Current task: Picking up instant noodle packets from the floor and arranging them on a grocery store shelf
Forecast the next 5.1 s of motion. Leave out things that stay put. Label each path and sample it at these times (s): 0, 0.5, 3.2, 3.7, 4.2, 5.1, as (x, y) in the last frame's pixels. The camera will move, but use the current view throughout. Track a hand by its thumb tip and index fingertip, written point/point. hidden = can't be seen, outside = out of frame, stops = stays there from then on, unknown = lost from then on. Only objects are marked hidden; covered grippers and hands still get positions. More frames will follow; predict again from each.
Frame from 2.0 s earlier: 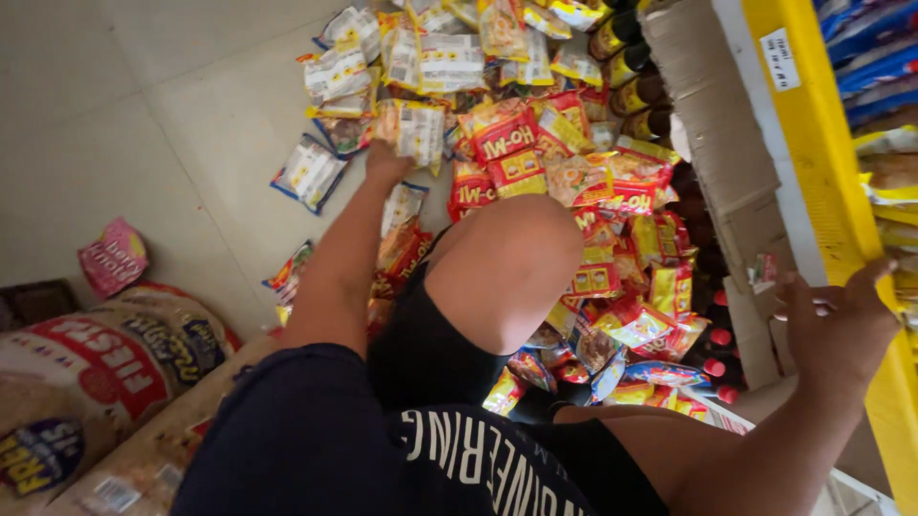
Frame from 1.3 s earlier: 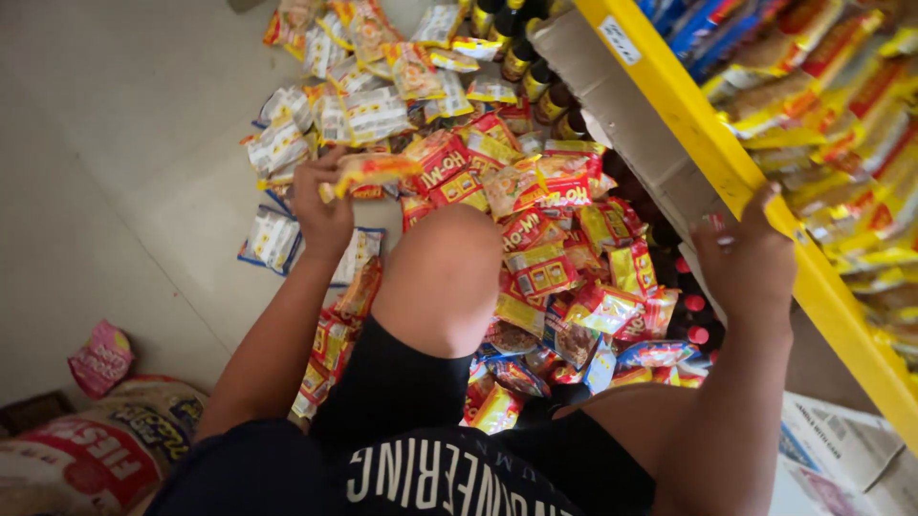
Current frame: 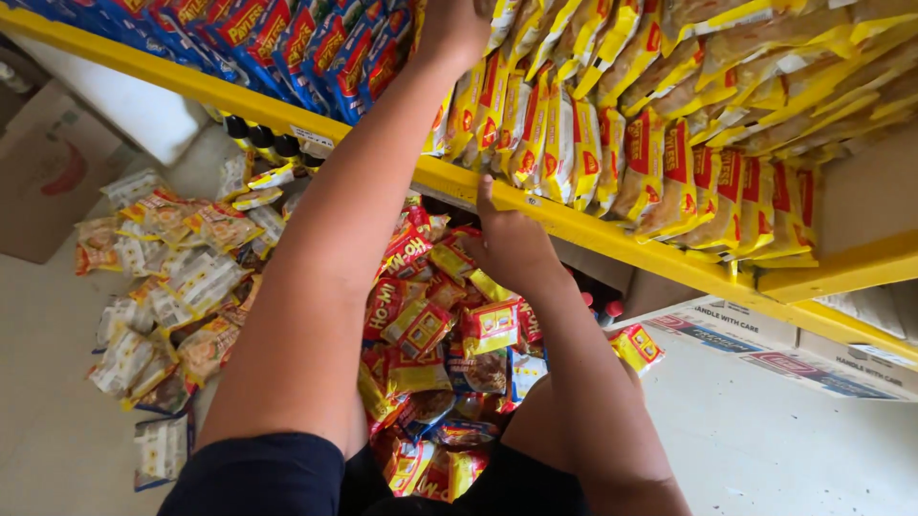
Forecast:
yellow instant noodle packet: (122, 361) (122, 361) (122, 361) (122, 361) (126, 372) (133, 393)
left hand: outside (272, 67)/(257, 57) unknown
right hand: (469, 244)/(491, 180) (459, 252)/(485, 184) (469, 243)/(489, 180) (470, 245)/(498, 184) (462, 260)/(486, 202) (460, 260)/(505, 214)

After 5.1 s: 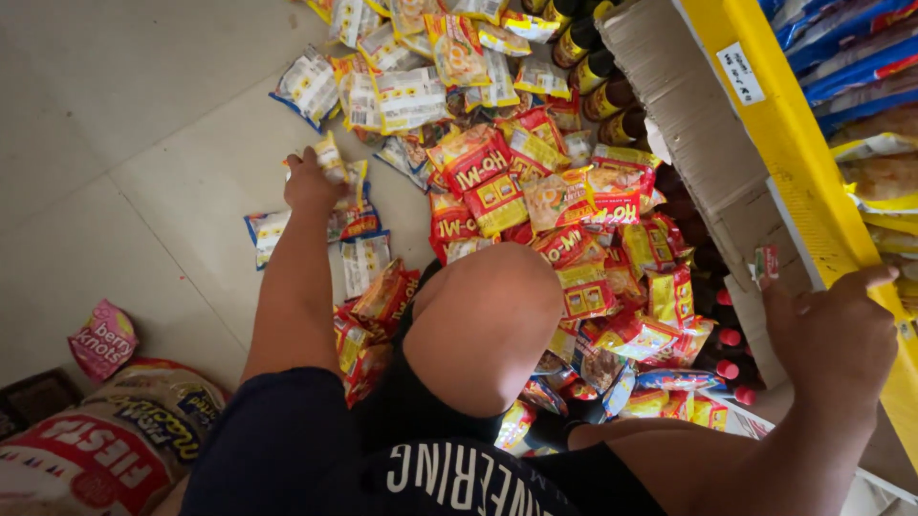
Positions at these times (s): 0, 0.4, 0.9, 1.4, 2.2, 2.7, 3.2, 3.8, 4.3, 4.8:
yellow instant noodle packet: (324, 161) (410, 136) outside outside outside outside stops
yellow instant noodle packet: (351, 186) (351, 186) (351, 186) (351, 186) (351, 186) (351, 186) (351, 186) (376, 192) (478, 173) (806, 347)
left hand: (345, 189)/(305, 145) (371, 133)/(380, 123) (788, 272)/(795, 235) (759, 301)/(809, 256) (715, 280)/(746, 242) (711, 243)/(742, 204) (340, 180)/(326, 177) (387, 235)/(390, 217) (462, 158)/(456, 111) (801, 353)/(858, 320)
right hand: (776, 280)/(904, 278) (785, 283)/(905, 270) (829, 337)/(911, 294) outside outside outside unknown

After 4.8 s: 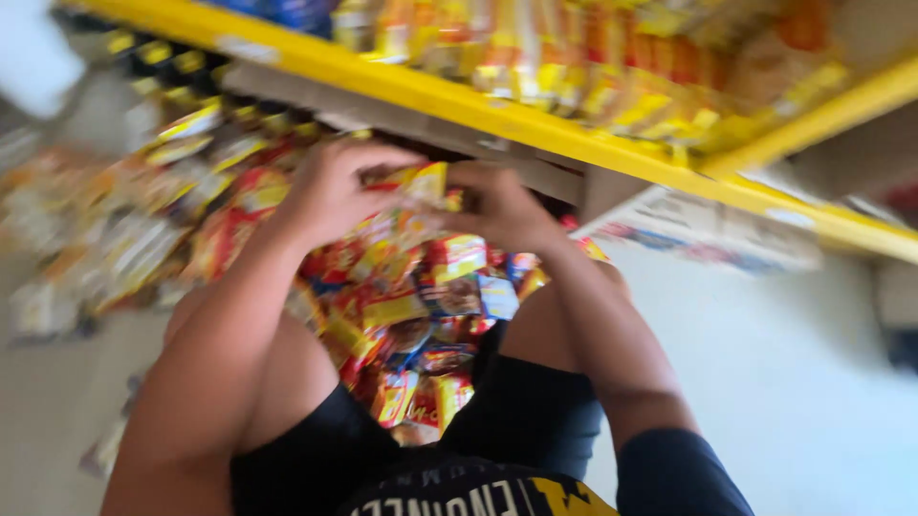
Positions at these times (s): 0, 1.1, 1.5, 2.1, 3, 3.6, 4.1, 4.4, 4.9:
yellow instant noodle packet: (413, 201) (758, 55) (764, 44) (786, 50) hidden hidden hidden (755, 57) (755, 57)
yellow instant noodle packet: (73, 299) (73, 299) (73, 299) (73, 299) (73, 299) (55, 312) (164, 213) (315, 120) (372, 151)
left hand: (411, 207)/(412, 162) (374, 162)/(363, 131) (356, 151)/(344, 125) (340, 149)/(330, 122) (110, 400)/(94, 409) (126, 314)/(118, 304) (117, 209)/(97, 201) (273, 143)/(240, 139) (345, 152)/(340, 138)
right hand: (436, 220)/(441, 191) (751, 89)/(781, 114) (732, 99)/(763, 79) (705, 78)/(753, 31) (445, 164)/(458, 176) (434, 178)/(443, 184) (388, 211)/(388, 202) (366, 213)/(360, 162) (414, 187)/(425, 135)

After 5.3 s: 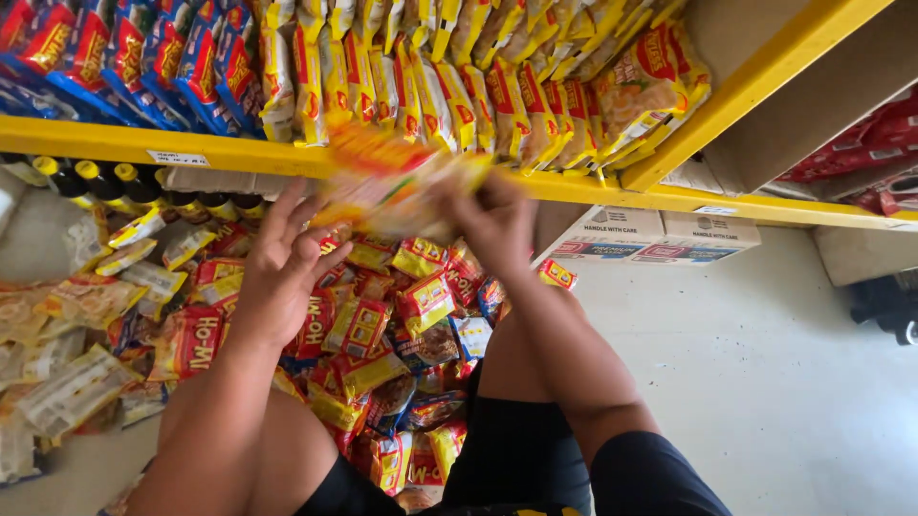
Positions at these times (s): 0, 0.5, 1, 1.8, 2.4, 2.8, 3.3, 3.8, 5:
yellow instant noodle packet: (399, 183) (629, 97) (626, 83) (650, 106) hidden hidden hidden hidden (635, 98)
yellow instant noodle packet: (72, 391) (72, 391) (72, 391) (72, 391) (72, 391) (72, 391) (55, 415) (67, 415) (348, 196)
left hand: (310, 235)/(304, 190) (308, 247)/(317, 215) (317, 251)/(321, 222) (291, 256)/(295, 224) (63, 436)/(72, 445) (116, 439)/(96, 446) (42, 447)/(59, 445) (47, 431)/(64, 416) (365, 264)/(340, 218)
right hand: (451, 183)/(454, 188) (648, 121)/(649, 154) (631, 107)/(653, 126) (576, 110)/(608, 73) (468, 189)/(460, 185) (403, 213)/(401, 210) (390, 226)/(389, 217) (422, 222)/(422, 212) (394, 236)/(396, 217)

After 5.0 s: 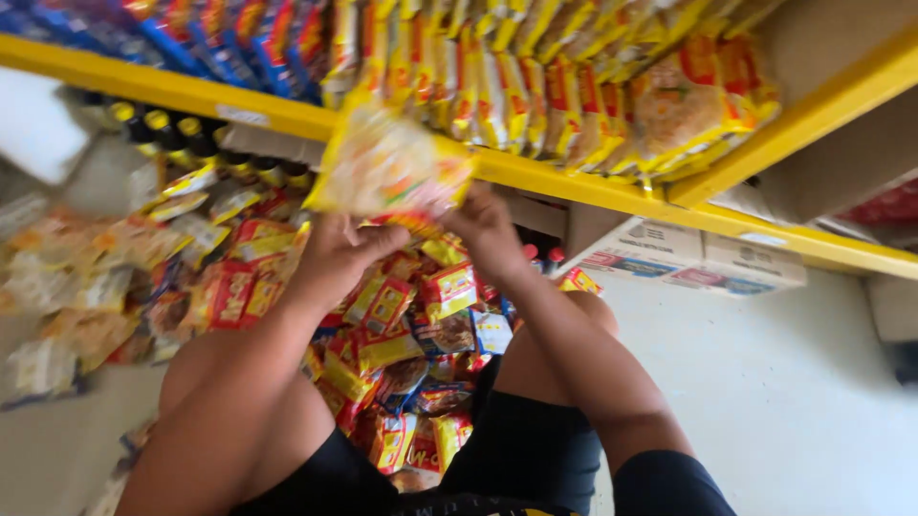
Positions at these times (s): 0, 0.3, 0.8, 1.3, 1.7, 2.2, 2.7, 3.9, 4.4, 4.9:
yellow instant noodle packet: (390, 166) (403, 214) (460, 196) (669, 94) (669, 91) (682, 95) (681, 103) hidden hidden hidden
yellow instant noodle packet: hidden hidden hidden hidden hidden hidden hidden (68, 336) (98, 357) (131, 170)
left hand: (397, 233)/(379, 186) (385, 240)/(382, 206) (383, 223)/(372, 169) (382, 225)/(374, 192) (382, 229)/(375, 196) (370, 236)/(369, 201) (368, 232)/(361, 203) (94, 363)/(78, 368) (97, 376)/(94, 382) (174, 234)/(90, 183)
right hand: (429, 209)/(433, 192) (449, 210)/(488, 135) (513, 205)/(522, 209) (675, 123)/(671, 149) (679, 129)/(737, 127) (642, 93)/(668, 63) (611, 104)/(638, 66) (470, 156)/(485, 172) (465, 165)/(480, 177) (387, 209)/(388, 188)

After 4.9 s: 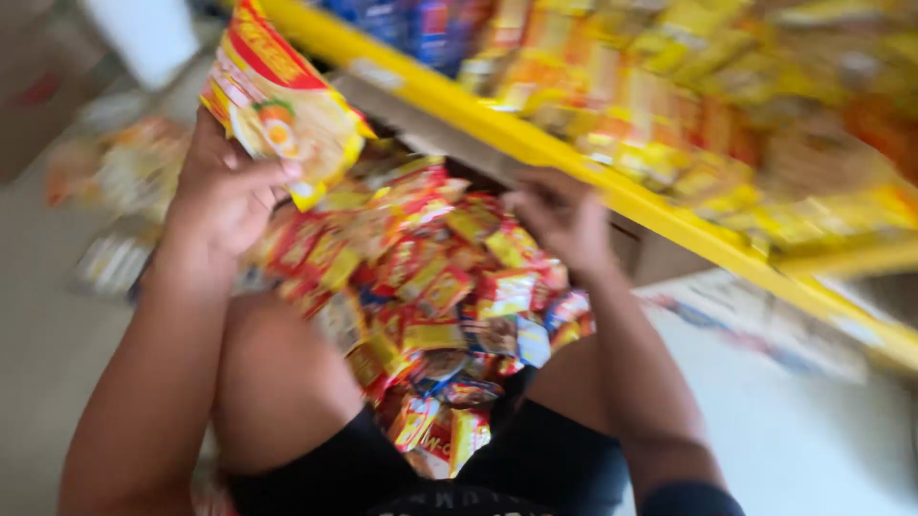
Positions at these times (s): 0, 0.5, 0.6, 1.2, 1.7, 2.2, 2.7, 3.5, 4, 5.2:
yellow instant noodle packet: (281, 103) (510, 161) (510, 170) (840, 132) (843, 128) (829, 136) hidden hidden hidden (897, 158)
yellow instant noodle packet: (223, 161) (223, 161) (223, 161) (223, 161) (223, 161) (223, 161) (222, 166) (220, 173) (257, 178) (812, 144)
left hand: (302, 176)/(240, 106) (437, 140)/(434, 147) (441, 145)/(436, 154) (447, 147)/(453, 140) (464, 160)/(466, 151) (460, 157)/(460, 147) (154, 164)/(157, 176) (243, 199)/(232, 188) (220, 186)/(219, 192) (528, 247)/(535, 220)
right hand: (508, 204)/(515, 182) (527, 207)/(532, 217) (524, 216)/(534, 224) (806, 166)/(804, 206) (812, 159)/outside (804, 173)/(885, 138) (607, 178)/(626, 162) (605, 180)/(634, 197) (582, 220)/(600, 234) (842, 181)/(848, 170)

